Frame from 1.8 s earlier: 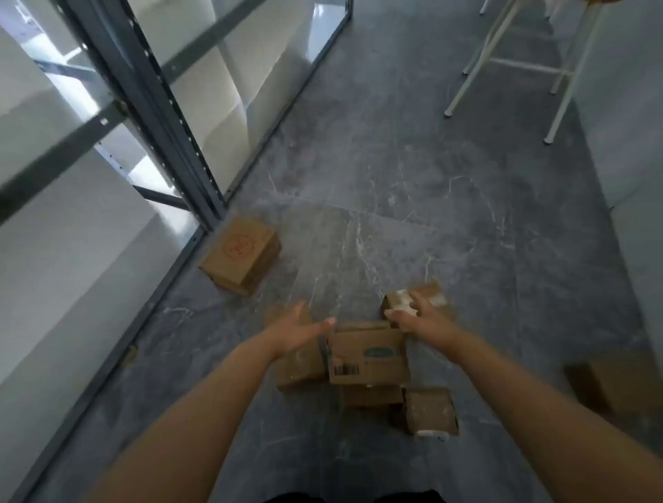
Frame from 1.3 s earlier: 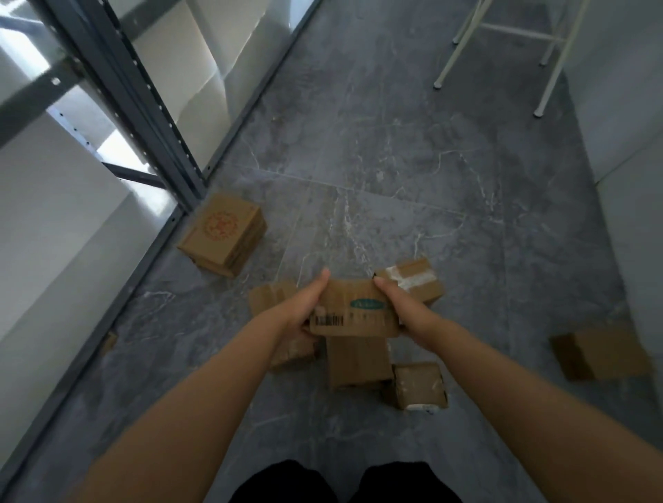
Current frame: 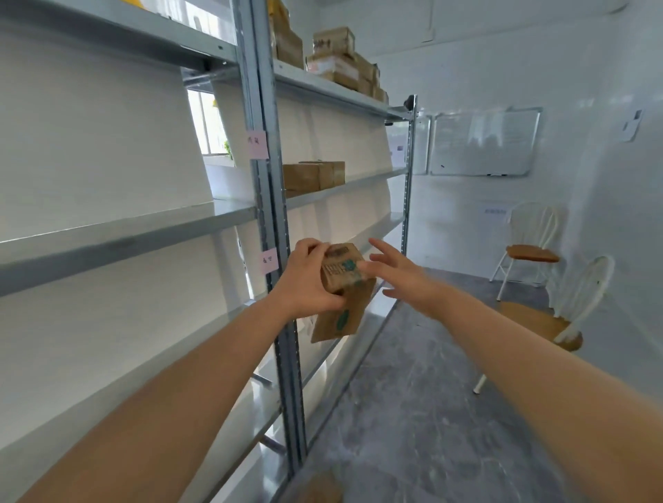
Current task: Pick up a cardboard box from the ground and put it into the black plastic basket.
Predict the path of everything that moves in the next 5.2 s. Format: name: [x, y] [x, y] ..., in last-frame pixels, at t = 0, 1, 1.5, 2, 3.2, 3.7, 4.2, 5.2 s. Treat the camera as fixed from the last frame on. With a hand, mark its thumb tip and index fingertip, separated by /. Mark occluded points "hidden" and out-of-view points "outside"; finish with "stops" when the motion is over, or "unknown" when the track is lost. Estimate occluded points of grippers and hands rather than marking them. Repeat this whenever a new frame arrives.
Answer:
small printed cardboard box with white label: [344, 291] [299, 278] [168, 265] outside hidden hidden hidden hidden
left hand: [351, 299]/[333, 244] [285, 290]/[272, 260] [136, 263]/[160, 272] outside unknown
right hand: [356, 260]/[366, 238] [323, 278]/[322, 256] [198, 243]/[217, 244] outside unknown

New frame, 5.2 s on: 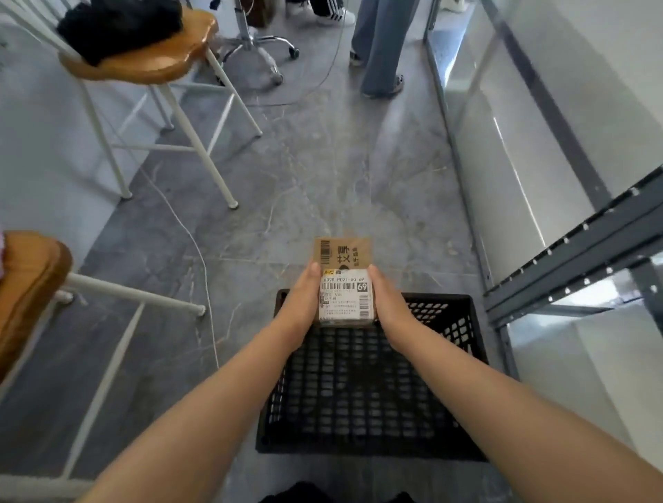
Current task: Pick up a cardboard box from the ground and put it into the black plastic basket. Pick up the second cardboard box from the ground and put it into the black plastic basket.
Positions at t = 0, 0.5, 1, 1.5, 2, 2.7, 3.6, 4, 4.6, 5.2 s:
small printed cardboard box with white label: [344, 281] [322, 345] [319, 342] [319, 335] [319, 335] hidden hidden hidden hidden hidden
left hand: [316, 261]/[337, 265] [307, 330]/[318, 327] [304, 333]/[311, 328] [303, 328]/[298, 323] [272, 211]/[282, 226] unknown
right hand: [369, 269]/[349, 274] [339, 335]/[332, 328] [335, 332]/[327, 333] [343, 325]/[345, 323] [411, 196]/[389, 220] unknown

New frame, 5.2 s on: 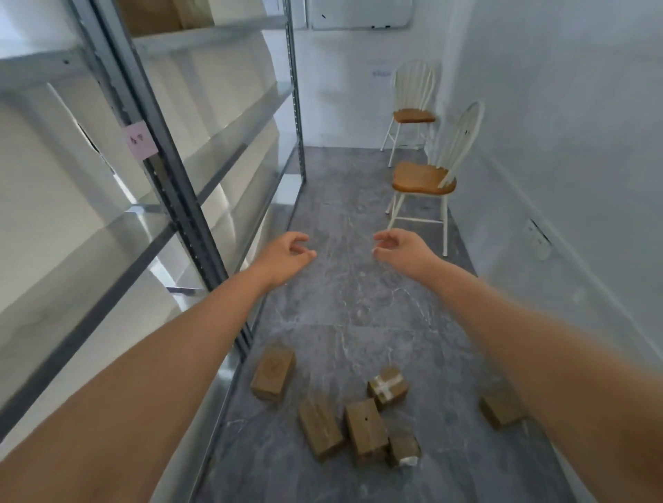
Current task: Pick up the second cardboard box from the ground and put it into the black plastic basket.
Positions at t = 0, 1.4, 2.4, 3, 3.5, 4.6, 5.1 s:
long taped cardboard box marked 7786: [321, 426] [316, 411] [266, 105] [285, 35] [259, 1] outside hidden
left hand: [315, 251]/[308, 239] [313, 404]/[295, 402] [219, 65]/[255, 103] [285, 81]/[243, 32] [248, 40]/[239, 41] outside unknown
right hand: [372, 249]/[373, 240] [318, 408]/[321, 408] [293, 103]/[302, 101] outside/[296, 37] [302, 54]/outside [79, 52]/[103, 75] outside

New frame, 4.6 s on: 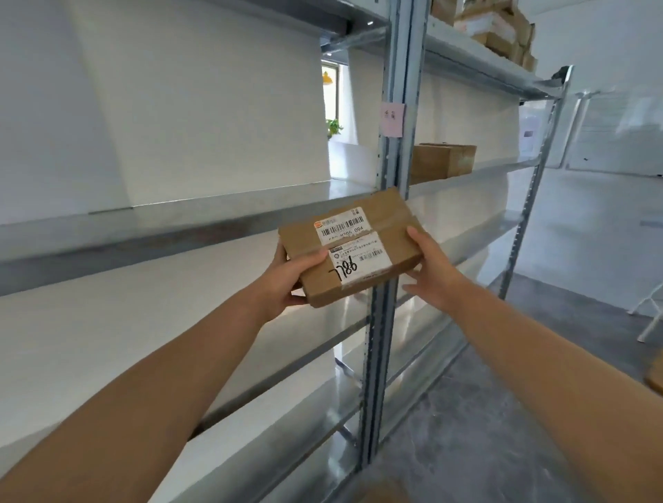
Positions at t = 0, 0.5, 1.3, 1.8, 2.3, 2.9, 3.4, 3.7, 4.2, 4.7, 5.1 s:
long taped cardboard box marked 7786: [350, 247] outside hidden hidden hidden hidden hidden hidden hidden hidden hidden
left hand: [330, 253]/[307, 235] outside unknown
right hand: [400, 231]/[400, 235] [62, 353]/[57, 359] unknown

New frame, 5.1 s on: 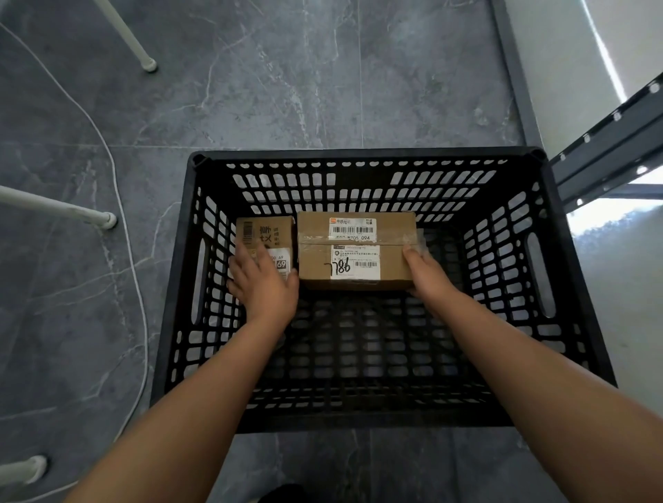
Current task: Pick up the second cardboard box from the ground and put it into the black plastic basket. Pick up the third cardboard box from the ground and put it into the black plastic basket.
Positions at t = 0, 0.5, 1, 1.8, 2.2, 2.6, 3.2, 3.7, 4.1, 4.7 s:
left hand: [292, 270]/[254, 237] [269, 260]/[249, 235] unknown
right hand: [404, 244]/[402, 243] [399, 234]/[413, 232] outside unknown

